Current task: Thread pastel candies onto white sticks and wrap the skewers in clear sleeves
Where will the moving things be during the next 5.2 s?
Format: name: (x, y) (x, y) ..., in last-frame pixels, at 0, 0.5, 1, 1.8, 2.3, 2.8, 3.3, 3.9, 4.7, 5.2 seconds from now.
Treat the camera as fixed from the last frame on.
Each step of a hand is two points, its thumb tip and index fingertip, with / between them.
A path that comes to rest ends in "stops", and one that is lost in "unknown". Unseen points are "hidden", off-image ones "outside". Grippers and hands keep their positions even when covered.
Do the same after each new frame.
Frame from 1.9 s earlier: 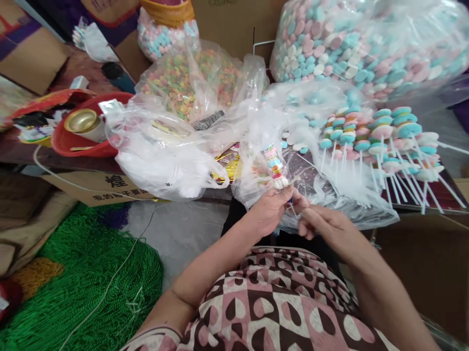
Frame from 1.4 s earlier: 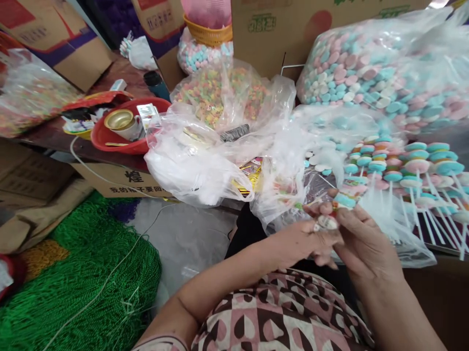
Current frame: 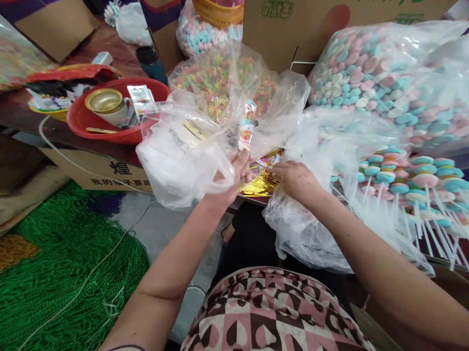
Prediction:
wrapped pastel candy skewer: (246, 132) (264, 163) (286, 172) (330, 189) (320, 180) (311, 176) (318, 191) (319, 211) (450, 339) hidden
gold twist tie: hidden (276, 167) (285, 193) (310, 206) (305, 198) (304, 198) (325, 200) hidden hidden hidden
left hand: (251, 146)/(251, 160) (270, 180)/(268, 192) unknown
right hand: (278, 174)/(271, 176) (283, 171)/(281, 174) (294, 196)/(289, 200) (313, 208)/(309, 207) (306, 199)/(304, 200) (305, 200)/(304, 205) (324, 200)/(322, 205) (353, 224)/(347, 230) (450, 314)/(458, 321) (357, 244)/(342, 237)

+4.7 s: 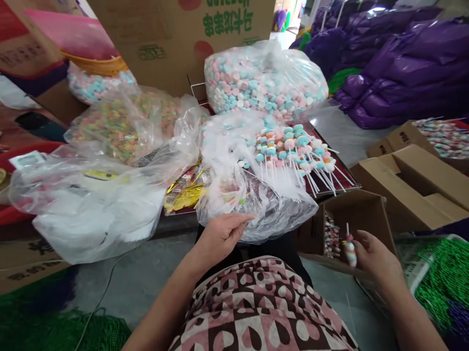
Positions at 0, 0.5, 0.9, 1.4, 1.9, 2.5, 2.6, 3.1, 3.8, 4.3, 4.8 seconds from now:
clear printed candy sleeve: hidden hidden hidden hidden (194, 180) (229, 203) (231, 203) (234, 202) (240, 201) (234, 196) (212, 187)
left hand: (245, 224)/(256, 219) (215, 215)/(225, 209) (184, 184)/(188, 184) (187, 181)/(188, 183) (193, 178)/(198, 178) (217, 192)/(216, 179) (228, 202)/(229, 190) (229, 205)/(225, 214) (238, 206)/(236, 210) (224, 195)/(228, 200) (206, 188)/(212, 191)
right hand: (345, 233)/(349, 235) (244, 219)/(239, 218) (229, 229)/(222, 229) (234, 234)/(227, 235) (226, 214)/(223, 215) (233, 191)/(234, 192) (234, 192)/(236, 195) (237, 196)/(240, 190) (246, 185)/(258, 208) (297, 142)/(302, 143) (313, 149)/(310, 152)

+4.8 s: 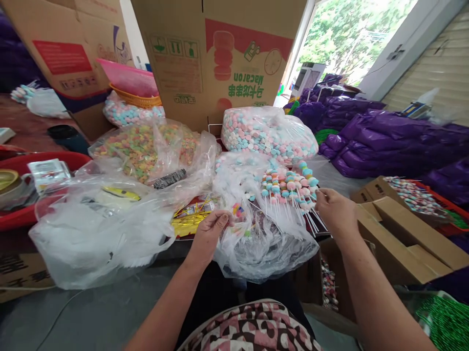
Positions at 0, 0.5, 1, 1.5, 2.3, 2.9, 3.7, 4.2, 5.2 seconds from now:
clear printed candy sleeve: (233, 214) (240, 220) (243, 226) (256, 232) (247, 224) (252, 230) (258, 239) (258, 237) (264, 240)
pastel candy skewer with pink tip: (309, 176) (285, 223) (282, 230) (259, 203) (282, 200) (287, 234) (289, 239) (290, 241) (263, 213)
left hand: (229, 214)/(231, 217) (233, 220)/(235, 222) (238, 226)/(240, 225) (250, 230)/(250, 229) (241, 224)/(240, 226) (244, 231)/(243, 232) (247, 235)/(250, 236) (248, 234)/(250, 235) (253, 240)/(255, 241)
right hand: (317, 192)/(314, 194) (310, 239)/(306, 234) (308, 240)/(304, 240) (281, 224)/(275, 228) (288, 229)/(287, 235) (309, 250)/(317, 270) unknown

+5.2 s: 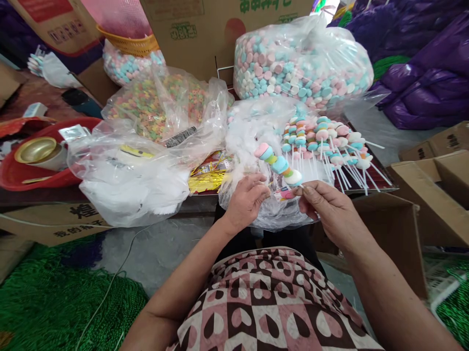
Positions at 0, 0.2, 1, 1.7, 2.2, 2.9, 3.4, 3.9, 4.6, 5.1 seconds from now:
clear printed candy sleeve: (278, 194) (275, 201) (281, 207) (267, 184) (270, 188) (276, 197) (277, 196) (290, 186) (301, 153) (287, 124)
pastel candy skewer with pink tip: (279, 165) (263, 180) (281, 167) (318, 192) (314, 200) (306, 204) (299, 201) (301, 198) (292, 190) (287, 183)
left hand: (266, 194)/(269, 195) (271, 197)/(273, 195) (271, 197)/(270, 201) (252, 182)/(249, 183) (255, 183)/(254, 183) (265, 189)/(263, 192) (265, 188)/(266, 190) (291, 187)/(286, 180) (278, 67)/(293, 81) (312, 116)/(304, 117)
right hand: (303, 186)/(295, 194) (287, 198)/(284, 207) (294, 194)/(293, 202) (344, 211)/(337, 227) (350, 217)/(354, 236) (341, 214)/(337, 228) (330, 211)/(325, 221) (324, 209)/(323, 223) (313, 208)/(303, 217) (304, 203)/(295, 213)

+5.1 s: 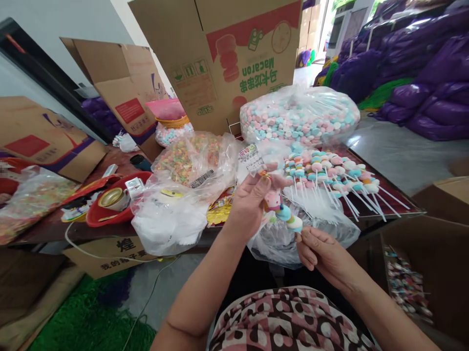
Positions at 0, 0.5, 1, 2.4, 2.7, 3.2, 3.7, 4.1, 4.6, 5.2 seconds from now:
clear printed candy sleeve: (261, 175) (247, 181) (238, 187) (235, 191) (234, 193) (241, 196) (248, 202) (260, 209) (261, 214) (246, 202)
pastel candy skewer with pink tip: (284, 213) (274, 214) (270, 209) (277, 209) (277, 213) (292, 183) (280, 185) (276, 185) (285, 182) (296, 214)
left hand: (268, 174)/(275, 168) (249, 181)/(256, 177) (241, 178)/(249, 183) (219, 179)/(227, 176) (228, 178)/(231, 179) (236, 183)/(238, 183) (242, 188)/(244, 188) (251, 196)/(260, 193) (255, 195)/(253, 199) (230, 188)/(234, 193)
right hand: (299, 230)/(297, 240) (287, 232)/(287, 246) (290, 226)/(288, 235) (292, 230)/(290, 238) (297, 234)/(296, 240) (282, 217)/(284, 219) (273, 215)/(274, 217) (273, 213)/(275, 216) (282, 210)/(283, 213) (302, 242)/(308, 255)

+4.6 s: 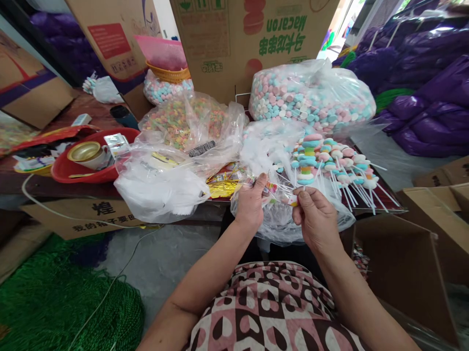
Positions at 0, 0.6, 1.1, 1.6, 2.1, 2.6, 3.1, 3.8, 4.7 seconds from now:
clear printed candy sleeve: (273, 191) (254, 178) (258, 181) (268, 186) (269, 188) (255, 180) (251, 179) (265, 186) (256, 184)
pastel candy skewer with pink tip: (308, 160) (313, 195) (304, 203) (297, 170) (301, 162) (293, 197) (286, 216) (298, 162) (320, 176)
left hand: (271, 170)/(265, 175) (239, 160)/(242, 166) (247, 159)/(248, 165) unknown
right hand: (300, 189)/(295, 193) (317, 222)/(317, 235) (318, 226)/(317, 237) (293, 199)/(287, 205) (302, 190)/(298, 197) (301, 218)/(298, 229) (311, 227)/(309, 246) (298, 191)/(291, 196) (314, 202)/(307, 209)

